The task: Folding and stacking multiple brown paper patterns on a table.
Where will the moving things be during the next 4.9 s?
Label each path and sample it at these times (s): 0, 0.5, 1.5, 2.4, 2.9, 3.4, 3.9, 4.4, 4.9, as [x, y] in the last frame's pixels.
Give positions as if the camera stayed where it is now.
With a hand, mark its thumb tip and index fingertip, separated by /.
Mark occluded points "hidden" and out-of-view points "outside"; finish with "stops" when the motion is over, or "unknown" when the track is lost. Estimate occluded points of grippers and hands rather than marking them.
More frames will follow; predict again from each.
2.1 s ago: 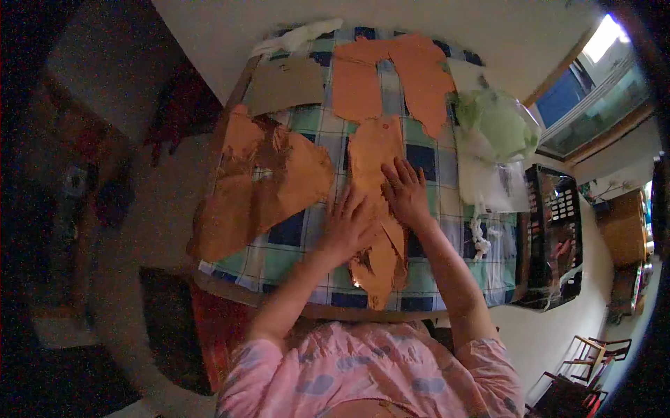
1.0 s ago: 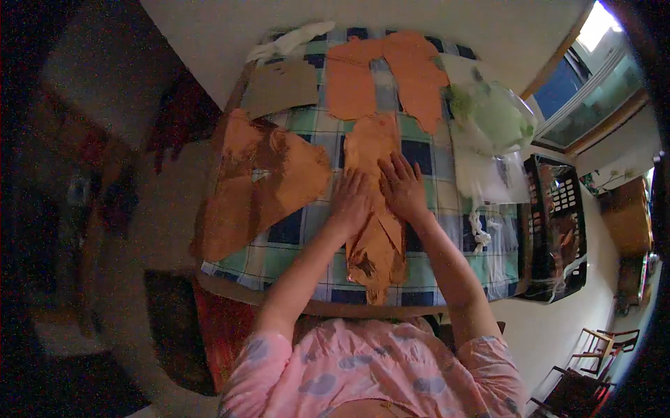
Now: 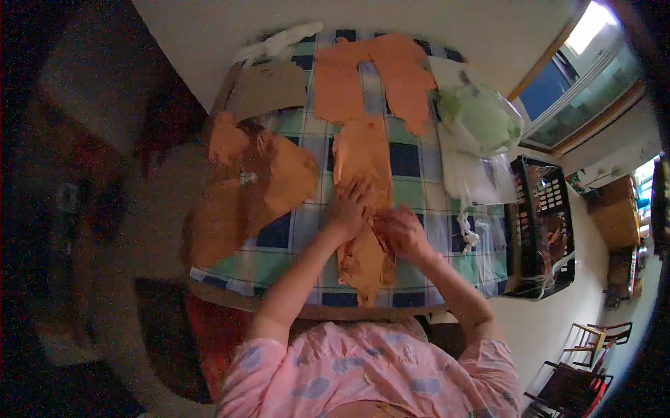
shiny copper-brown foil pattern: [365, 207] [367, 207] [366, 218] [362, 222] [358, 220] [356, 209] [349, 208] [352, 199] [356, 183]
left hand: [369, 207]/[369, 185] [371, 207]/[370, 186] [373, 210]/[374, 187] [376, 212]/[376, 188] [375, 210]/[375, 187] [375, 208]/[375, 185] [375, 212]/[375, 187] [345, 270]/[345, 240] [291, 125]/[290, 112]
right hand: [390, 236]/[380, 221] [411, 277]/[392, 263] [395, 231]/[385, 215] [390, 187]/[387, 170] [395, 207]/[388, 197] [419, 277]/[402, 270] [379, 172]/[375, 156] [382, 173]/[377, 158] [410, 184]/[411, 165]

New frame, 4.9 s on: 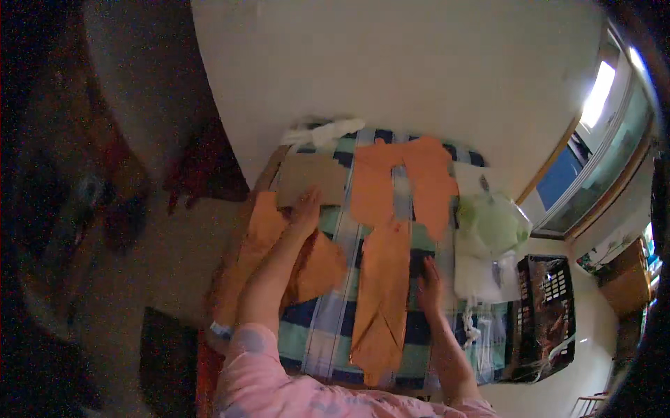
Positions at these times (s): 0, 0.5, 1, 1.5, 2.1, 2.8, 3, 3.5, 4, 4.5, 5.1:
shiny copper-brown foil pattern: [382, 296] [382, 296] [382, 296] [382, 296] [382, 296] [382, 296] [382, 296] [368, 297] [371, 298] [383, 372] [367, 367]
brown cardboard sheet: [312, 180] [308, 173] [293, 174] [307, 174] [338, 203] [366, 320] [367, 323] [360, 338] [359, 338] [337, 339] [326, 331]
left hand: [316, 205]/[317, 192] [307, 200]/[308, 198] [295, 200]/[295, 197] [316, 208]/[315, 200] [345, 246]/[351, 232] [353, 331]/[354, 311] [359, 329]/[360, 309] [354, 342]/[354, 322] [358, 341]/[358, 320] [373, 355]/[367, 327] [347, 343]/[346, 323]
right hand: [422, 277]/[425, 259] [417, 276]/[421, 260] [408, 274]/[411, 259] [416, 277]/[420, 262] [411, 273]/[418, 256] [390, 314]/[396, 297] [390, 317]/[395, 300] [383, 268]/[390, 267] [388, 263]/[390, 260] [401, 328]/[402, 321] [369, 331]/[364, 312]

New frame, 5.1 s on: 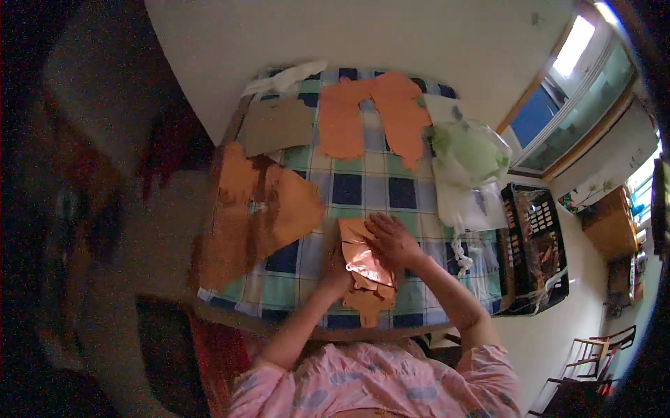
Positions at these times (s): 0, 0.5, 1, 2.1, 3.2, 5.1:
shiny copper-brown foil pattern: [367, 261] [365, 263] [368, 262] [382, 228] [376, 212] [386, 215]
brown cardboard sheet: [334, 251] [330, 245] [330, 245] [378, 231] [383, 264] [387, 262]
left hand: [356, 269]/[354, 248] [356, 229]/[355, 210] [369, 244]/[363, 218] [351, 224]/[349, 206] [383, 275]/[386, 256] [365, 213]/[357, 208]
right hand: [374, 247]/[367, 226] [376, 243]/[370, 224] [402, 297]/[392, 284] [413, 223]/[420, 223] [419, 256]/[421, 245] [401, 265]/[399, 246]

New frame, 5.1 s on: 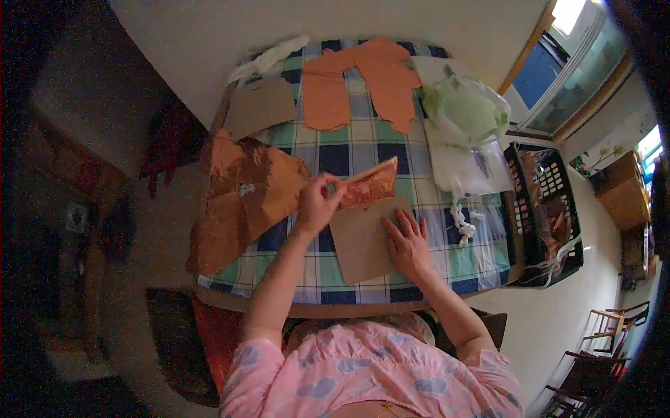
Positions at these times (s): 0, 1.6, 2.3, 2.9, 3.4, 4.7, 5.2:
shiny copper-brown foil pattern: [366, 188] [358, 229] [362, 216] [367, 224] [369, 227] [366, 228] [342, 219]
brown cardboard sheet: [372, 239] [358, 253] [364, 240] [374, 247] [374, 248] [352, 205] [337, 211]
left hand: [341, 190]/[333, 186] [341, 220]/[334, 195] [360, 216]/[349, 195] [362, 229]/[349, 203] [361, 238]/[339, 208] [354, 244]/[332, 214] [326, 224]/[307, 201]
right hand: [388, 240]/[384, 220] [371, 222]/[365, 203] [372, 211]/[367, 191] [372, 220]/[373, 197] [405, 221]/[412, 206] [400, 206]/[398, 198] [359, 213]/[358, 190]

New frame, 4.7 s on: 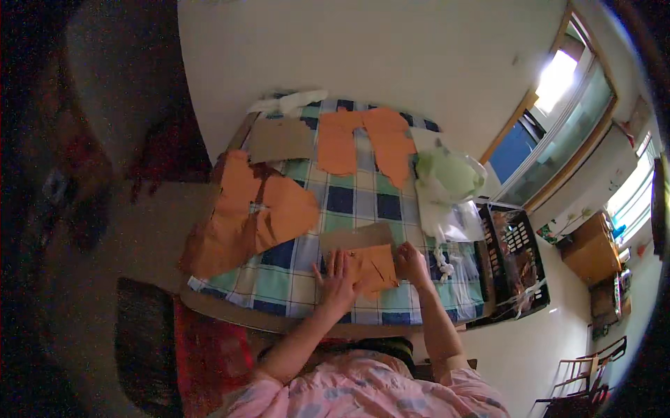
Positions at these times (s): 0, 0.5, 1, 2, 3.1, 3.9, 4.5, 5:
shiny copper-brown foil pattern: [368, 270] [349, 259] [349, 259] [351, 256] [355, 258] stops
brown cardboard sheet: [359, 249] [347, 252] [343, 252] [347, 255] [351, 256] stops
left hand: [357, 281]/[343, 254] [337, 262]/[324, 241] [351, 261]/[348, 238] [361, 282]/[358, 244] [353, 266]/[358, 244] [355, 267]/[364, 246] stops
right hand: [399, 254]/[397, 247] [365, 256]/[366, 237] [359, 255]/[358, 236] [377, 286]/[366, 273] [378, 270]/[378, 259] [393, 280]/[383, 269] [382, 282]/[372, 270] [384, 299]/[372, 291]

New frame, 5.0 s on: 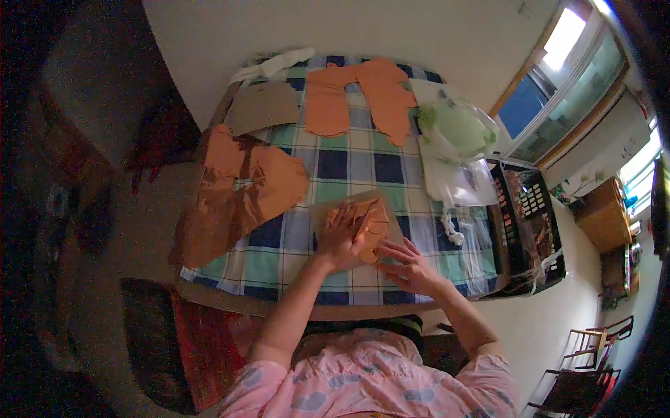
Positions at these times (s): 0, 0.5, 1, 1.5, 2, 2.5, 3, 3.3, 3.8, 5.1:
clear plastic bag: hidden hidden hidden hidden hidden hidden hidden hidden [467, 185] [376, 184]
right hand: [393, 272]/[379, 263] [396, 270]/[378, 265] [401, 264]/[382, 257] [383, 257]/[367, 241] [383, 254]/[369, 239] [383, 246]/[375, 225] [403, 233]/[397, 220] [385, 226]/[378, 210] [448, 181]/[458, 175] [394, 203]/[397, 199]

